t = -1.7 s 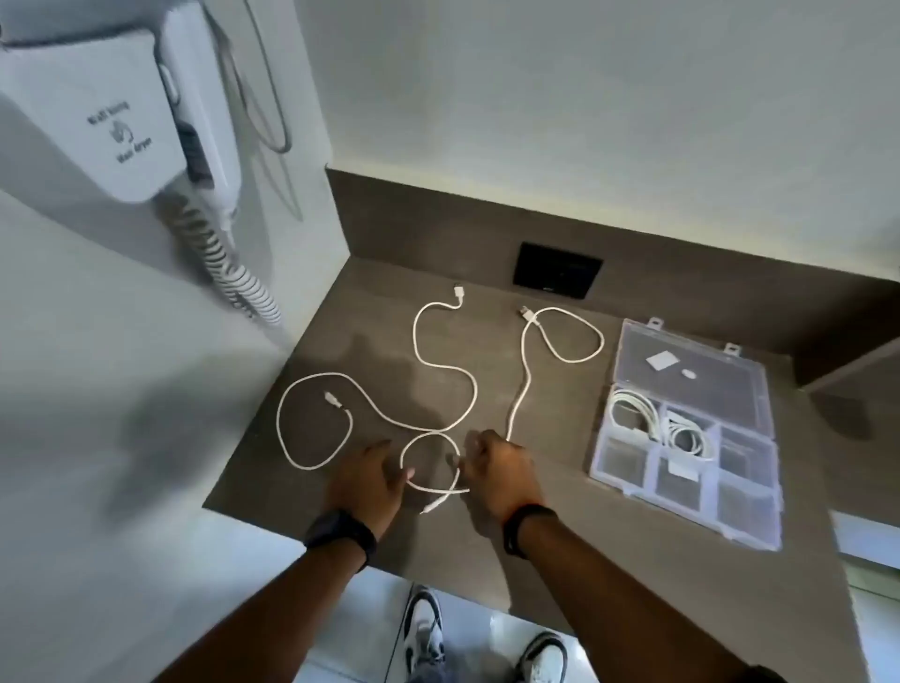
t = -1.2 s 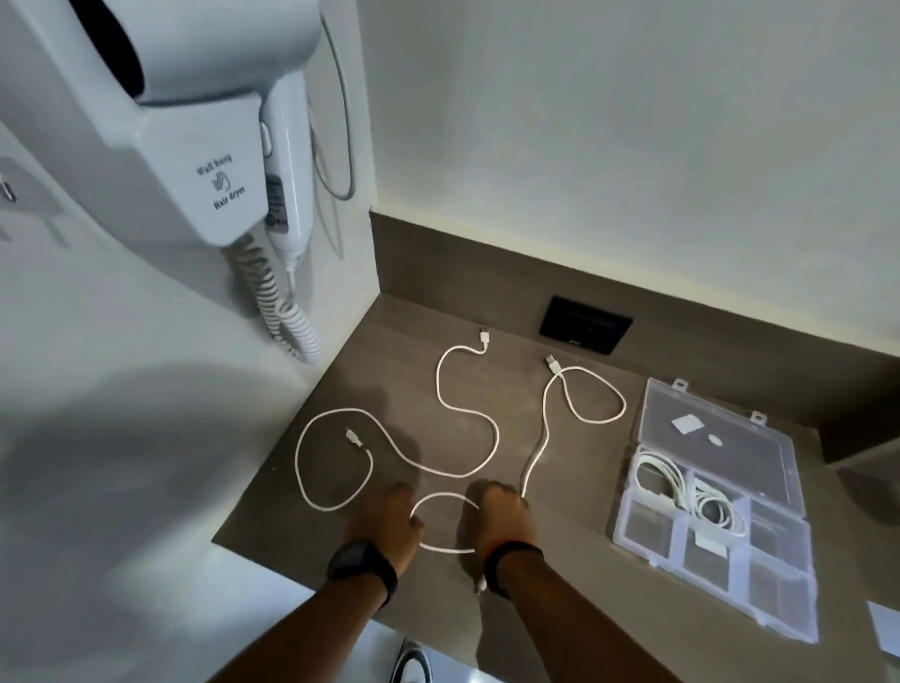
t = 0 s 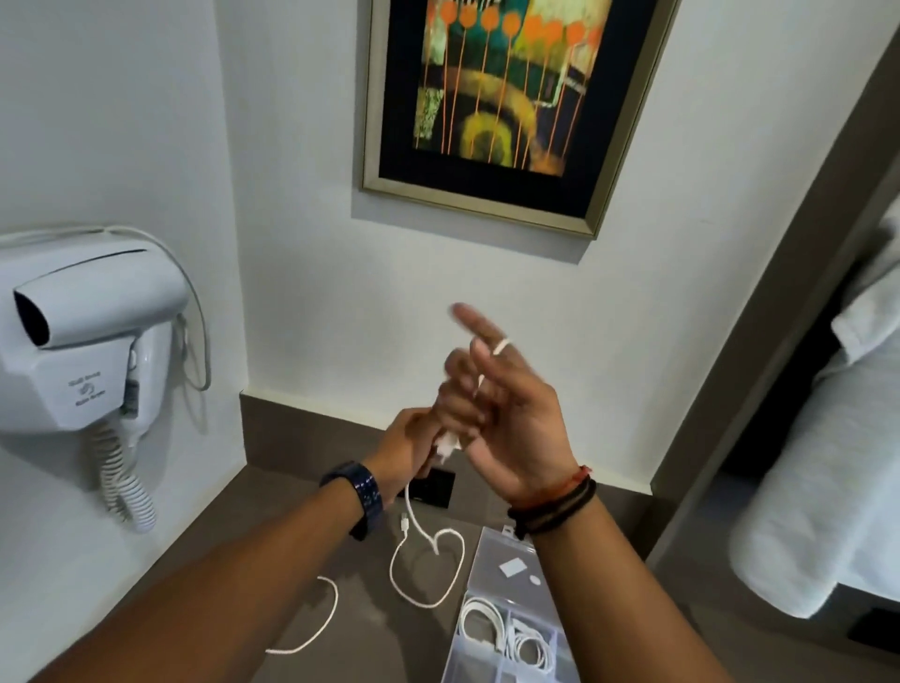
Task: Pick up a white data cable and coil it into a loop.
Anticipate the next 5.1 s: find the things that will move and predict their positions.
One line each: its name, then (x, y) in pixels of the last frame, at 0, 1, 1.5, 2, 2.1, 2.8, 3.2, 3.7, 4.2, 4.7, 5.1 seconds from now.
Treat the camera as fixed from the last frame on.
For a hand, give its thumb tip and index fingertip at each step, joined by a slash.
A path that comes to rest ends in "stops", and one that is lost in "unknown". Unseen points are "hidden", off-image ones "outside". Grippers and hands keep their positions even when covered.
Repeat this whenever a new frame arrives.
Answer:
white data cable: (419, 527) (471, 399) (698, 333) (565, 304) (627, 294) (503, 411) (542, 414) (531, 431) (524, 444) (523, 469) (537, 510)
left hand: (450, 406)/(446, 441) (468, 342)/(426, 394) (482, 396)/(429, 437) (491, 395)/(467, 448) (515, 417)/(487, 463) (480, 412)/(509, 414) (502, 414)/(528, 416) (508, 427)/(522, 432) (498, 432)/(495, 413) (496, 455)/(475, 444) (524, 506)/(522, 468)
right hand: (465, 344)/(448, 317) (493, 379)/(514, 447) (654, 294)/(639, 298) (564, 273)/(541, 304) (594, 264)/(578, 288) (508, 372)/(545, 442) (555, 377)/(588, 441) (546, 389)/(537, 453) (545, 427)/(518, 433) (542, 456)/(520, 460) (555, 495)/(540, 491)

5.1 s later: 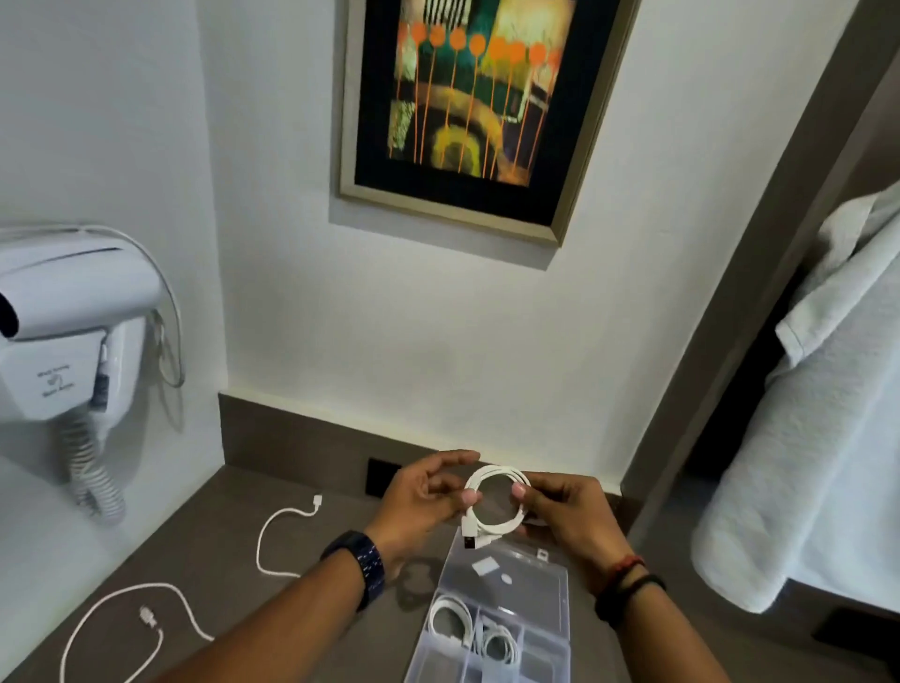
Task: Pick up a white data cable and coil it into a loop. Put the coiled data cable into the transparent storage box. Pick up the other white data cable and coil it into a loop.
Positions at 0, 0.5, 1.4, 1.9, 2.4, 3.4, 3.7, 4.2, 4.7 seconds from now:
white data cable: (494, 503) (447, 616) (438, 676) outside (436, 673) hidden hidden hidden hidden
white data cable: (204, 635) (204, 635) (204, 635) (204, 635) (204, 635) (369, 405) (386, 467) (521, 369) (617, 243)
left hand: (480, 499)/(480, 462) (423, 630)/(432, 616) (426, 649)/(421, 647) (411, 654)/(417, 649) (327, 533)/(318, 528) (380, 383)/(367, 427) (420, 351)/(378, 392) (466, 358)/(411, 404) (468, 369)/(427, 425)
right hand: (511, 488)/(497, 484) (453, 608)/(447, 597) outside (446, 664)/(448, 670) (449, 641)/(458, 623) (394, 342)/(395, 359) (453, 343)/(476, 404) (596, 283)/(574, 293) (588, 222)/(555, 256)

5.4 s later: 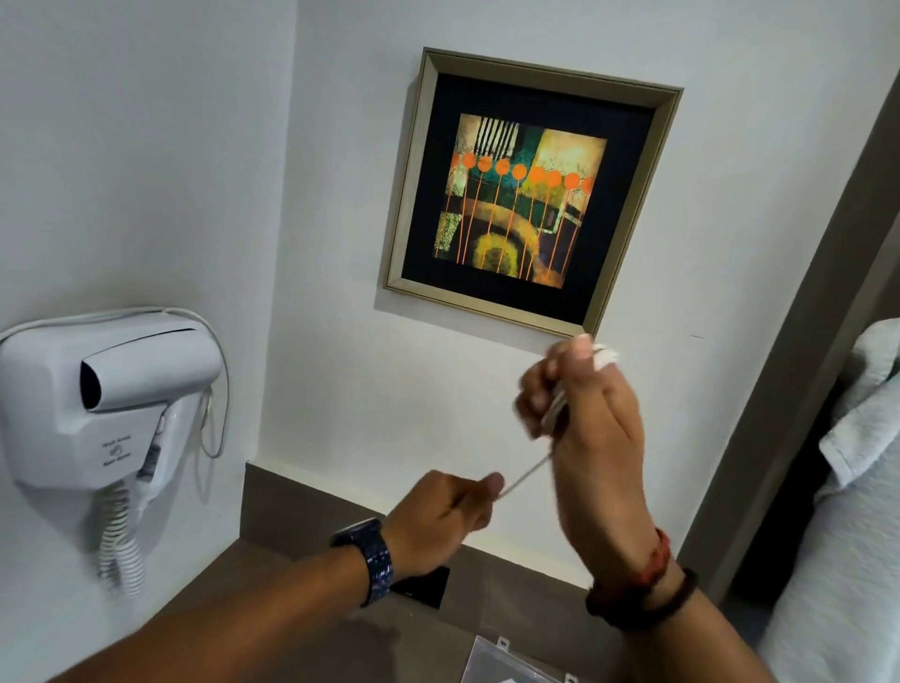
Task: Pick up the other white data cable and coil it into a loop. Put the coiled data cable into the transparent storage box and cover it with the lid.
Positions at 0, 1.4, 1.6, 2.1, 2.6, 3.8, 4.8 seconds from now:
white data cable: (579, 377) (550, 480) (540, 486) (543, 521) (538, 570) outside outside
left hand: (503, 476)/(466, 530) (530, 481)/(540, 467) (518, 486)/(534, 486) (521, 509)/(530, 509) (512, 559)/(524, 555) outside outside
right hand: (586, 341)/(542, 387) (563, 444)/(593, 508) (551, 449)/(576, 514) (566, 508)/(533, 514) (554, 568)/(531, 560) outside outside

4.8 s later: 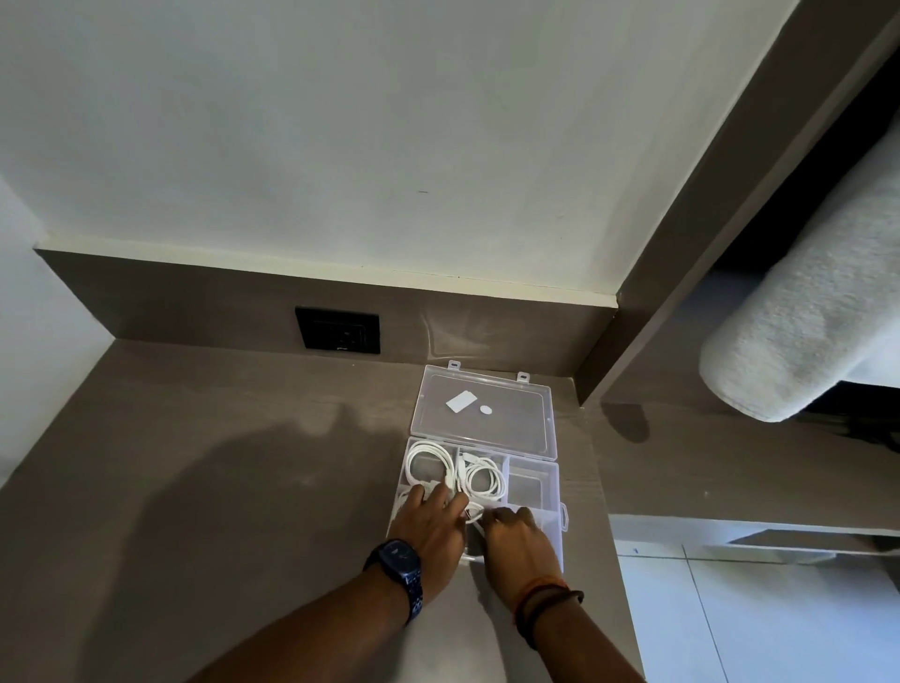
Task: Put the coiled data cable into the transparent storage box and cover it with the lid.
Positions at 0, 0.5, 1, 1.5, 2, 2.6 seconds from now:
white data cable: (474, 527) (472, 535) (480, 508) stops
transparent storage box with hinged lid: (482, 460) (482, 460) (482, 460) (490, 409) (522, 519) (493, 457)
left hand: (446, 563)/(450, 554) (453, 522)/(457, 503) (448, 436)/(441, 428) (442, 403)/(430, 383) (429, 568)/(431, 513) (429, 549)/(427, 499)
right hand: (493, 536)/(485, 518) (494, 522)/(492, 519) (517, 451)/(519, 465) (534, 417)/(557, 393) (545, 558)/(527, 489) (520, 549)/(530, 494)

